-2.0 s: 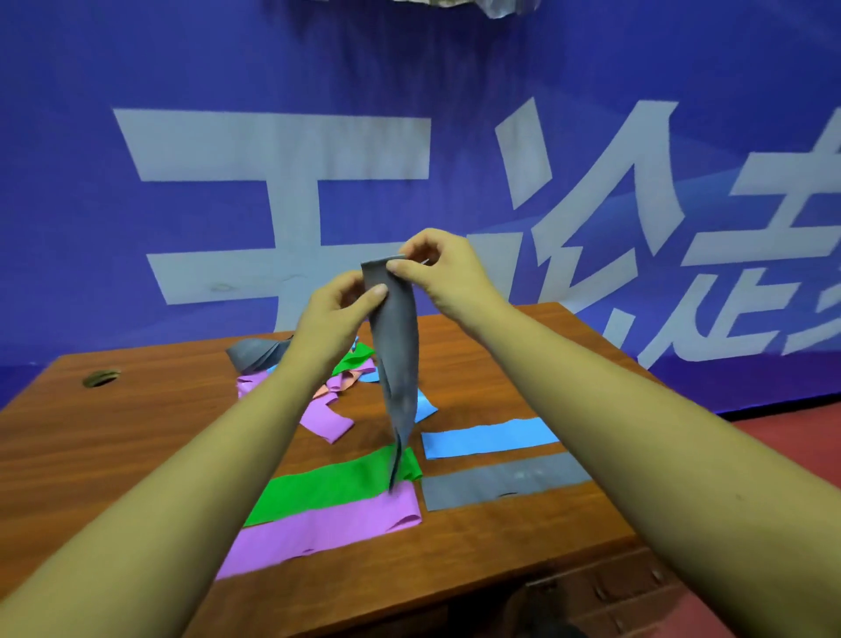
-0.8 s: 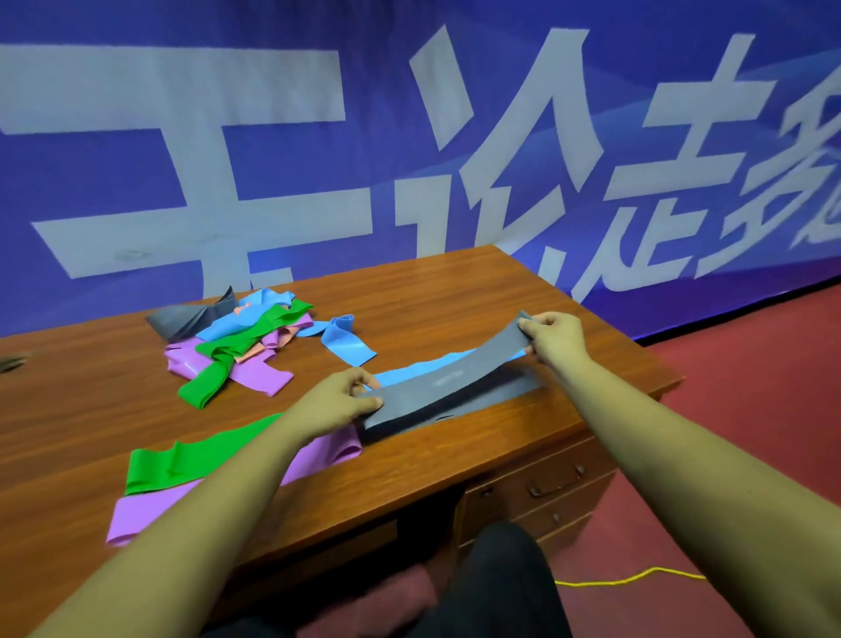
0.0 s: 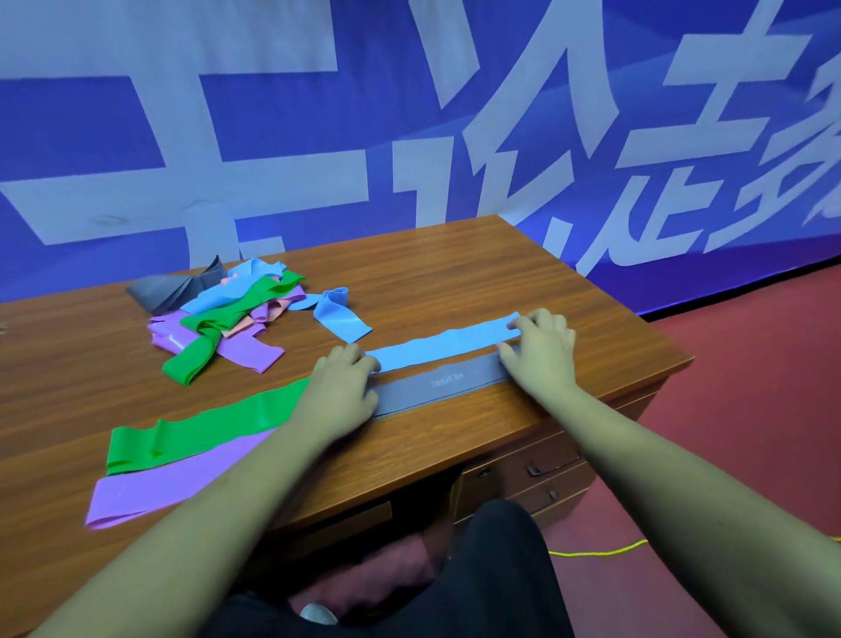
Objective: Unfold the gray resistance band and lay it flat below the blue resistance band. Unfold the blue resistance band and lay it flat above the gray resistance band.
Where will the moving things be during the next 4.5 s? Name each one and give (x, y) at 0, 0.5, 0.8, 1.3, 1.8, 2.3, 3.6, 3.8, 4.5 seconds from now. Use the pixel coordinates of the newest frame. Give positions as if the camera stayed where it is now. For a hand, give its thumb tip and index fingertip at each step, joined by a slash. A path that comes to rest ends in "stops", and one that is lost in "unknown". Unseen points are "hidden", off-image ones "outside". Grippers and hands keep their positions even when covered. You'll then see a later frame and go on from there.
blue resistance band: (334, 313) (334, 313) (334, 313) (334, 313) (325, 300) (314, 254) (380, 311) (400, 311) (438, 337)
left hand: (372, 389)/(377, 365) (396, 410)/(402, 381) (398, 401)/(394, 382) (321, 311)/(318, 302) (324, 303)/(318, 301) (311, 254)/(289, 260) (355, 338)/(326, 354) (353, 345)/(347, 344) (370, 349)/(360, 346)
right hand: (503, 344)/(512, 329) (446, 395)/(435, 367) (440, 385)/(434, 369) (365, 321)/(376, 324) (355, 331)/(360, 331) (366, 247)/(364, 248) (464, 266)/(470, 278) (489, 270)/(491, 280) (515, 304)/(522, 307)

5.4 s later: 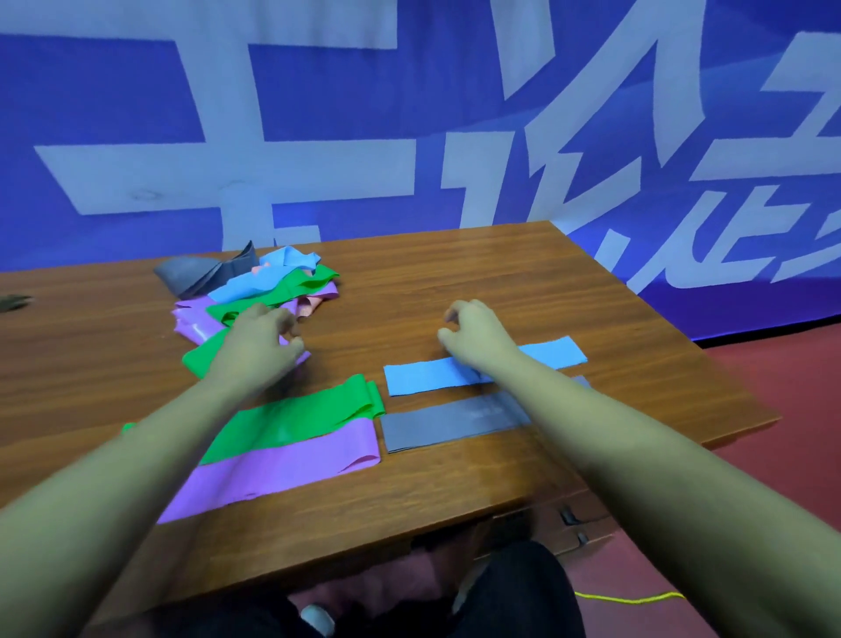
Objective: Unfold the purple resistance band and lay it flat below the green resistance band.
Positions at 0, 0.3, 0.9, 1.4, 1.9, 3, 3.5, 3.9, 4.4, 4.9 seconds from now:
purple resistance band: (297, 353) (297, 353) (233, 342) (187, 265) (187, 258) (253, 251) (203, 358) (220, 424) (229, 475) (231, 484)
green resistance band: (204, 355) (204, 355) (210, 344) (180, 302) (159, 403) stops
left hand: (298, 343)/(296, 338) (209, 363)/(212, 355) (215, 377)/(218, 357) (172, 328)/(173, 306) (253, 292)/(254, 258) (281, 313)/(271, 283) (169, 392)/(177, 386) (132, 462)/(145, 463) (116, 491)/(99, 482) (110, 501)/(96, 498)
right hand: (443, 331)/(448, 325) (319, 349)/(325, 338) (279, 348)/(287, 350) (247, 230)/(246, 225) (243, 223)/(232, 217) (347, 190)/(326, 172) (350, 290)/(341, 266) (367, 359)/(359, 336) (353, 420)/(367, 396) (351, 434)/(357, 412)

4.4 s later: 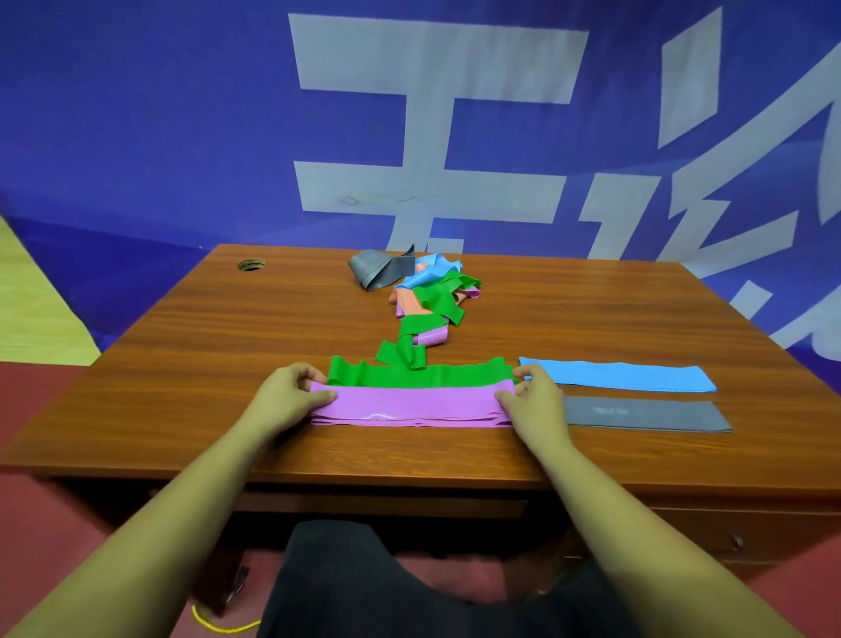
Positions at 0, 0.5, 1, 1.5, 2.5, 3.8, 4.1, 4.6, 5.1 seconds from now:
purple resistance band: (431, 337) (431, 337) (431, 337) (427, 339) (447, 293) (448, 301) (446, 317) stops
left hand: (335, 396)/(325, 388) (328, 403)/(322, 397) (344, 352)/(346, 350) (415, 345)/(394, 342) (417, 246)/(429, 244) (426, 319)/(421, 328) (407, 337)/(401, 338) (377, 324)/(375, 334) (393, 257)/(399, 259)
right hand: (500, 390)/(512, 374) (498, 399)/(503, 384) (472, 353)/(475, 339) (431, 332)/(448, 340) (447, 252)/(459, 251) (490, 271)/(485, 261) (500, 270)/(499, 256) (516, 270)/(523, 262) (499, 295)/(500, 287)

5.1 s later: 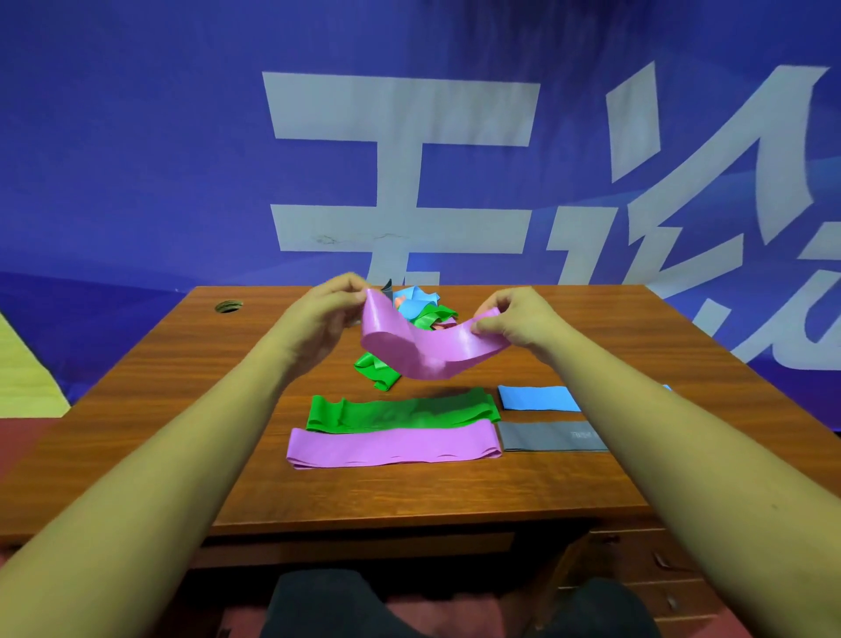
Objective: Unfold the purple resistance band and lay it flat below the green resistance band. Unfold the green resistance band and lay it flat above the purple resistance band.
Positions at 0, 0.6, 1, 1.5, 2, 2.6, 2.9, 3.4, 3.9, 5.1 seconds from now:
purple resistance band: (423, 349) (398, 359) (418, 346) (416, 345) (416, 332) (424, 337) (417, 364) (396, 434) (395, 443) (392, 445)
left hand: (367, 298)/(373, 301) (385, 286)/(388, 290) (413, 274)/(419, 281) (412, 253)/(415, 286) (423, 260)/(427, 266) (410, 366)/(401, 377) (371, 404)/(365, 410) (305, 424)/(299, 424) (303, 438)/(292, 433) (339, 368)/(344, 367)
right hand: (472, 328)/(474, 321) (432, 306)/(426, 293) (428, 265)/(425, 253) (426, 259)/(428, 263) (423, 240)/(425, 253) (496, 249)/(489, 262) (511, 301)/(501, 310) (491, 411)/(492, 420) (490, 424)/(494, 422) (428, 369)/(433, 366)

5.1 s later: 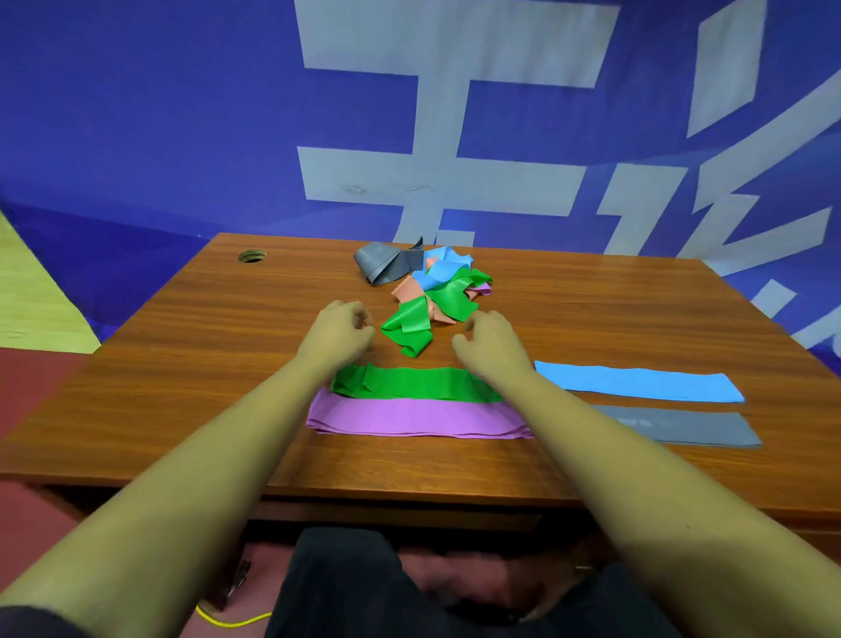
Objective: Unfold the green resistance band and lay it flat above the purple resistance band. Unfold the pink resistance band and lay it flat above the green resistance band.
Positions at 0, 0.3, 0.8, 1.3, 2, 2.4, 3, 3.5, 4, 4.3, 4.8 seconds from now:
green resistance band: (409, 326) (408, 321) (417, 288) (456, 278) (431, 285) (436, 299) (429, 372) (425, 380) stops
left hand: (367, 331)/(372, 330) (389, 329)/(386, 321) (391, 281)/(390, 282) (411, 257)/(403, 260) (423, 318)/(425, 321) (384, 346)/(377, 348) (343, 364)/(339, 374) (337, 367)/(326, 358) (351, 336)/(346, 329) (388, 302)/(382, 290) (404, 301)/(405, 303)
right hand: (463, 339)/(467, 335) (421, 340)/(433, 337) (440, 300)/(442, 297) (444, 244)/(449, 242) (462, 227)/(463, 209) (517, 240)/(525, 229) (512, 357)/(514, 348) (527, 366)/(521, 361) (510, 340)/(514, 333) (447, 309)/(454, 304) (432, 309)/(431, 309)

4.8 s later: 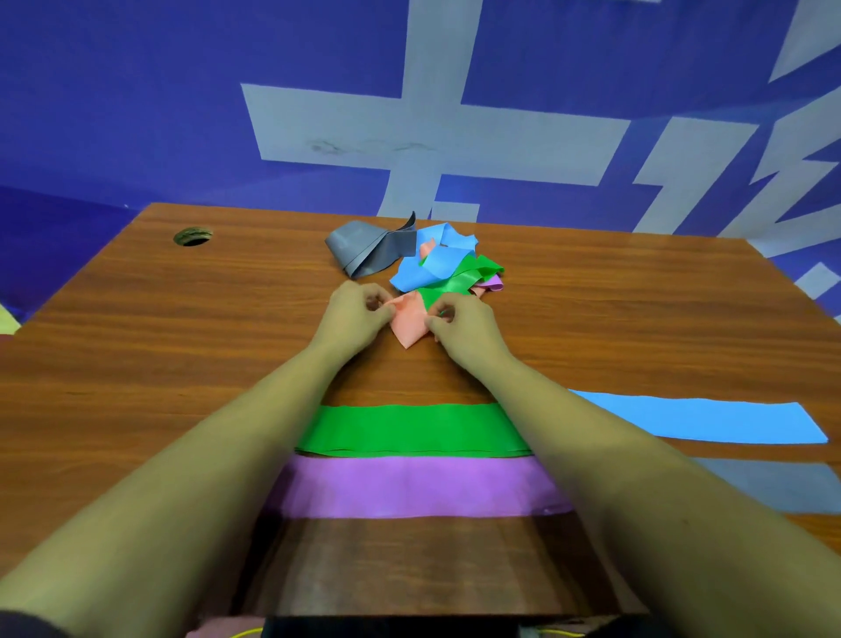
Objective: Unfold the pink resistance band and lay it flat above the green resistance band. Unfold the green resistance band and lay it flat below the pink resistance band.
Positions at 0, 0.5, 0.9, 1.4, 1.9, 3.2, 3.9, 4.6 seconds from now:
pink resistance band: (409, 318) (473, 295) (592, 382) (660, 447) (583, 392) (416, 374) (430, 370) (430, 370)
green resistance band: (460, 279) (460, 279) (460, 279) (460, 279) (460, 279) (460, 279) (459, 302) (495, 208)
left hand: (394, 305)/(394, 309) (418, 209)/(421, 219) (484, 184)/(475, 178) (537, 263)/(546, 238) (491, 409)/(466, 408) (305, 364)/(298, 369) (431, 313)/(433, 298) (454, 201)/(447, 172)
right hand: (430, 318)/(429, 318) (472, 266)/(463, 267) (515, 200)/(509, 212) (570, 129)/(557, 140) (666, 191)/(658, 191) (520, 368)/(532, 369) (479, 319)/(482, 318) (513, 164)/(510, 160)

